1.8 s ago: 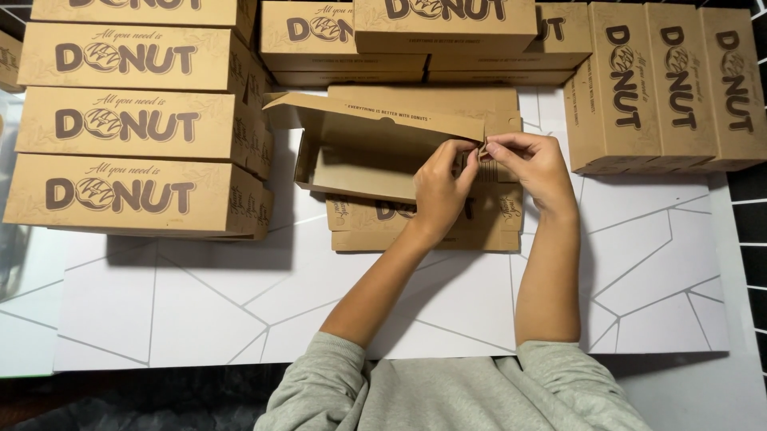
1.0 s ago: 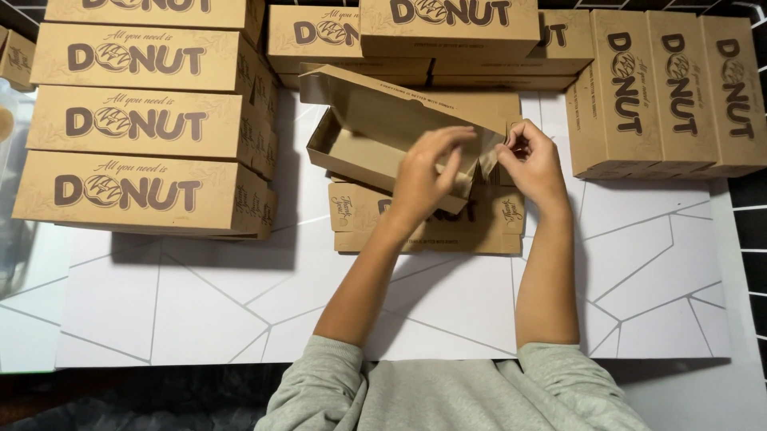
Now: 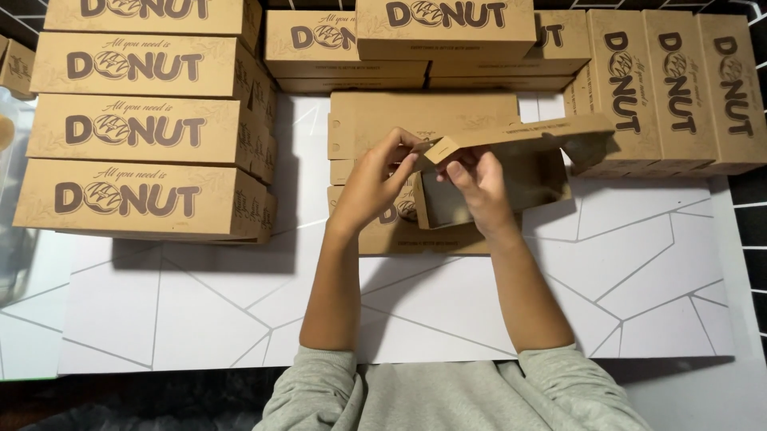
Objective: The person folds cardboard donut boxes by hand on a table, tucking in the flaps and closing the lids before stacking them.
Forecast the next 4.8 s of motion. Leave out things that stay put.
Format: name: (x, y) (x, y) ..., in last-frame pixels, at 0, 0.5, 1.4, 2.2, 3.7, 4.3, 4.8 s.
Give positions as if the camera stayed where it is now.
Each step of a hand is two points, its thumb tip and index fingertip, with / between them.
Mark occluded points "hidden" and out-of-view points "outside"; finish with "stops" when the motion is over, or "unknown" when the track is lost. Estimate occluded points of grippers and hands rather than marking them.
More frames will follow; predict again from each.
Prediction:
brown cardboard donut box: (503, 174) (504, 168) (502, 161) (422, 150) (424, 151) (423, 154) (430, 165)
left hand: (419, 157)/(423, 148) (421, 160)/(428, 148) (429, 155)/(420, 142) (329, 132)/(325, 101) (361, 135)/(351, 113) (400, 146)/(391, 115) (357, 164)/(340, 128)
right hand: (449, 163)/(449, 154) (442, 160)/(449, 145) (447, 145)/(443, 139) (513, 152)/(516, 109) (479, 144)/(484, 126) (444, 154)/(450, 125) (494, 164)/(519, 130)

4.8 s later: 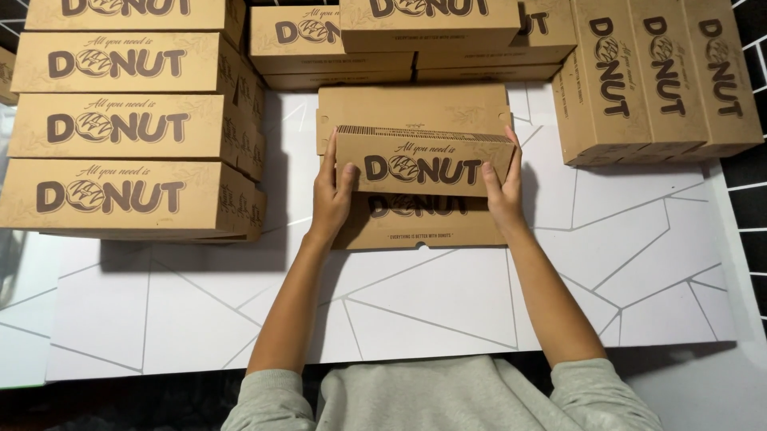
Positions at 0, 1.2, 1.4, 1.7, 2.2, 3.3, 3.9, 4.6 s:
brown cardboard donut box: (422, 164) (749, 238) (743, 238) (741, 236) (731, 233) stops
foldable cardboard donut box blank: (417, 206) (417, 206) (417, 206) (417, 206) (417, 206) (417, 206) (443, 162) (449, 167)
left hand: (350, 164)/(332, 130) (399, 230)/(389, 190) (399, 230)/(389, 191) (405, 243)/(395, 195) (406, 250)/(396, 194) (403, 248)/(394, 196) (382, 231)/(379, 206) (337, 193)/(348, 175)
right hand: (485, 162)/(510, 128) outside (746, 285)/outside (753, 307)/outside outside (443, 248)/(441, 221) (478, 235)/(470, 211) (523, 194)/(520, 180)

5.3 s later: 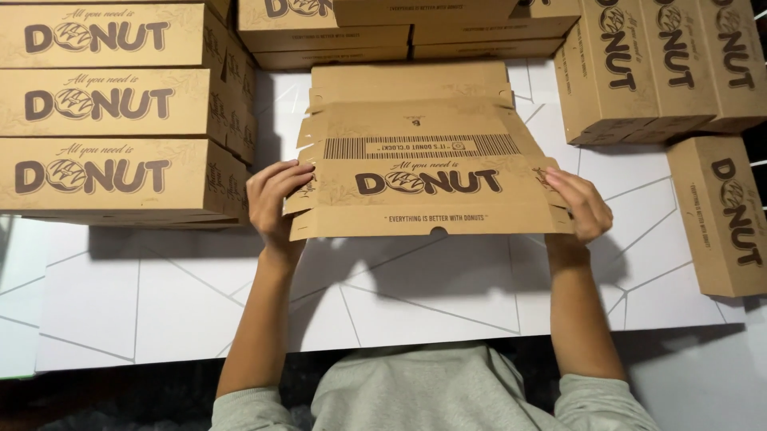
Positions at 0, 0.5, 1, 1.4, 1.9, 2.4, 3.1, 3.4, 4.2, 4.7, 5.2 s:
foldable cardboard donut box blank: (422, 162) (427, 170) (415, 146) (411, 141) (411, 142) (412, 139) (409, 125) stops
left hand: (315, 185)/(314, 176) (321, 120)/(320, 131) (318, 120)/(301, 106) (390, 230)/(400, 213) (322, 223)/(317, 208) (335, 216)/(324, 200) (327, 177)/(326, 167) (333, 186)/(332, 180) (348, 189)/(342, 185) (334, 197)/(338, 183) (329, 204)/(336, 180)
right hand: (551, 207)/(543, 178) (532, 104)/(530, 107) (516, 85)/(517, 83) (437, 237)/(438, 215) (512, 217)/(515, 198) (490, 220)/(499, 217) (502, 160)/(504, 159) (501, 167)/(503, 175) (507, 166)/(498, 166) (509, 168)/(498, 163) (495, 172)/(497, 159)

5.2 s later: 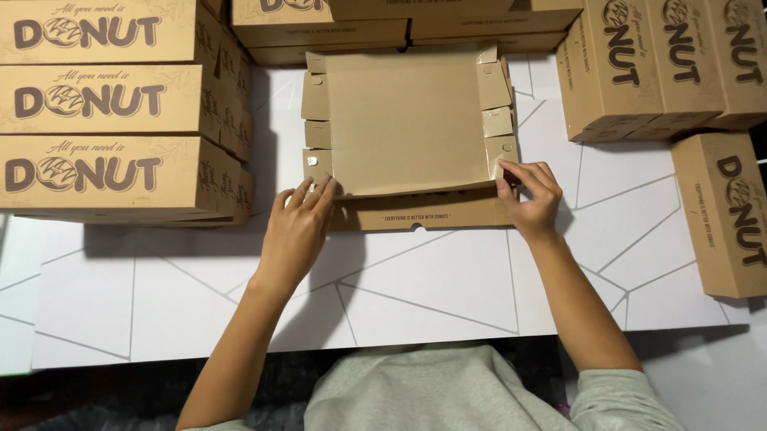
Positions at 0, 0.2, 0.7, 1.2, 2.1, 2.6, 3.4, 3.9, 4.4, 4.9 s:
left hand: (328, 208)/(335, 184) (370, 214)/(371, 170) (492, 189)/(503, 164) (496, 186)/(505, 161) (490, 184)/(501, 166) (489, 185)/(501, 168) (490, 189)/(498, 181) (492, 195)/(496, 181) (298, 156)/(300, 162) (325, 174)/(330, 184)
right hand: (498, 175)/(501, 162) (505, 172)/(502, 162) (509, 172)/(506, 170) (522, 164)/(519, 173) (523, 165)/(516, 173) (522, 168)/(517, 176) (513, 169)/(514, 173) (509, 173)/(507, 186) (443, 192)/(450, 184) (344, 200)/(331, 179)

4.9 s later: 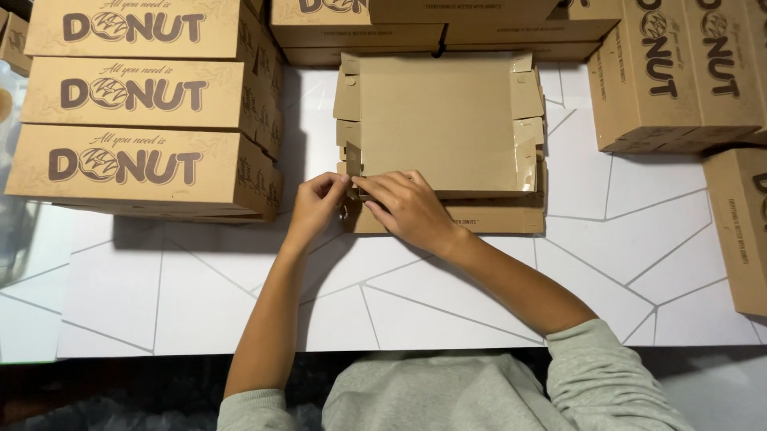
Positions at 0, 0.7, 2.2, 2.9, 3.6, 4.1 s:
left hand: (349, 177)/(352, 186) (358, 180)/(357, 188) (352, 182)/(345, 167) (361, 183)/(348, 170) (337, 126)/(324, 139) (351, 128)/(353, 140)
right hand: (368, 203)/(356, 181) (371, 198)/(357, 170) (508, 184)/(518, 176) (508, 186)/(515, 171) (536, 131)/(530, 151) (515, 127)/(515, 128)

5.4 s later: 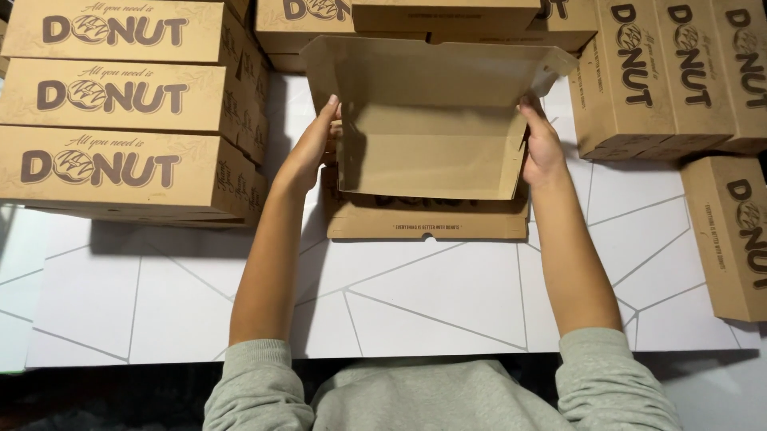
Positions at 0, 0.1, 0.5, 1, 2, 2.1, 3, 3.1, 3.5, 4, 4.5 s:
foldable cardboard donut box blank: (431, 122) (429, 126) (425, 136) (422, 122) (419, 117) (416, 116) (427, 115) (425, 116) (420, 117) (409, 108) (400, 110)
left hand: (336, 101)/(344, 117) (346, 108)/(345, 124) (349, 122)/(354, 107) (348, 108)/(341, 117) (337, 111)/(339, 131) (331, 107)/(335, 129) (342, 108)/(342, 113) (339, 113)/(339, 114) (334, 108)/(342, 128) (323, 104)/(318, 106) (329, 118)/(315, 104)
right hand: (515, 103)/(512, 91) (510, 103)/(507, 89) (501, 123)/(500, 118) (505, 107)/(504, 118) (496, 116)/(499, 123) (491, 118)/(492, 123) (504, 109)/(493, 112) (503, 107)/(493, 111) (497, 116)/(495, 128) (485, 127)/(500, 111) (476, 123)/(479, 112)

